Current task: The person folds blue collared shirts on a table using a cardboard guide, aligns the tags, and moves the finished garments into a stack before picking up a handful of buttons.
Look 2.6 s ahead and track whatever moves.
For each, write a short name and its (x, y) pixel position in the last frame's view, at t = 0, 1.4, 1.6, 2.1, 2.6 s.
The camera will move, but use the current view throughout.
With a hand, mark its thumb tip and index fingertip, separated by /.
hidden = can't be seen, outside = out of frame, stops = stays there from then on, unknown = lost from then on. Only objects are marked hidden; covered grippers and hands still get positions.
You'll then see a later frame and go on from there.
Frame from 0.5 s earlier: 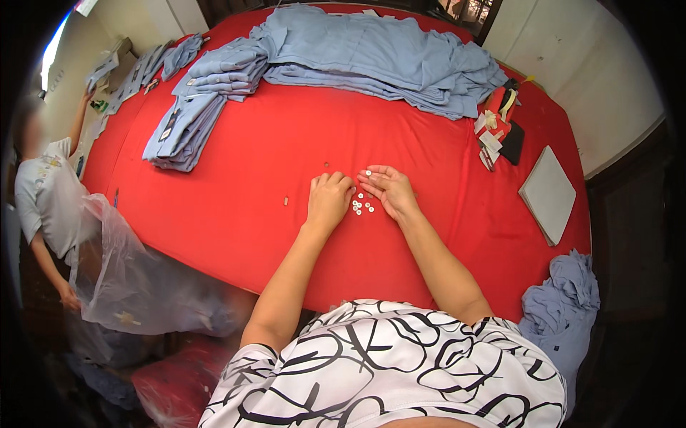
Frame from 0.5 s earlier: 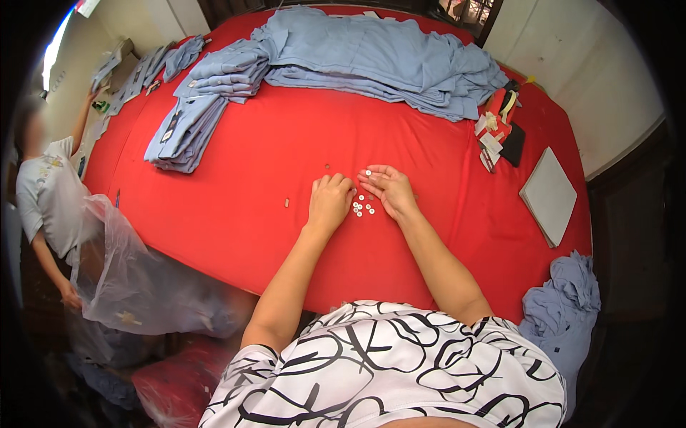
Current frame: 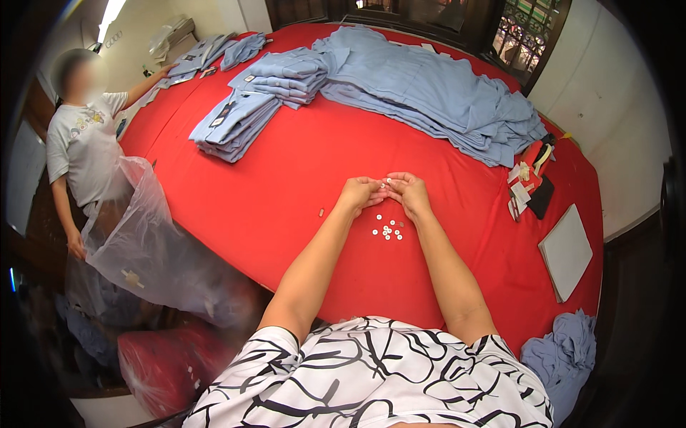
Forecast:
handful of small white buttons: (385, 186) (385, 227) (387, 228) (386, 230) (384, 225)
left hand: (378, 180)/(381, 185) (378, 204)/(376, 207) (376, 208)/(375, 207) (362, 278)/(354, 227) (390, 237)/(380, 198)
right hand: (391, 179)/(388, 176) (388, 206)/(386, 205) (396, 209)/(390, 207) (399, 244)/(407, 239) (397, 226)/(398, 222)

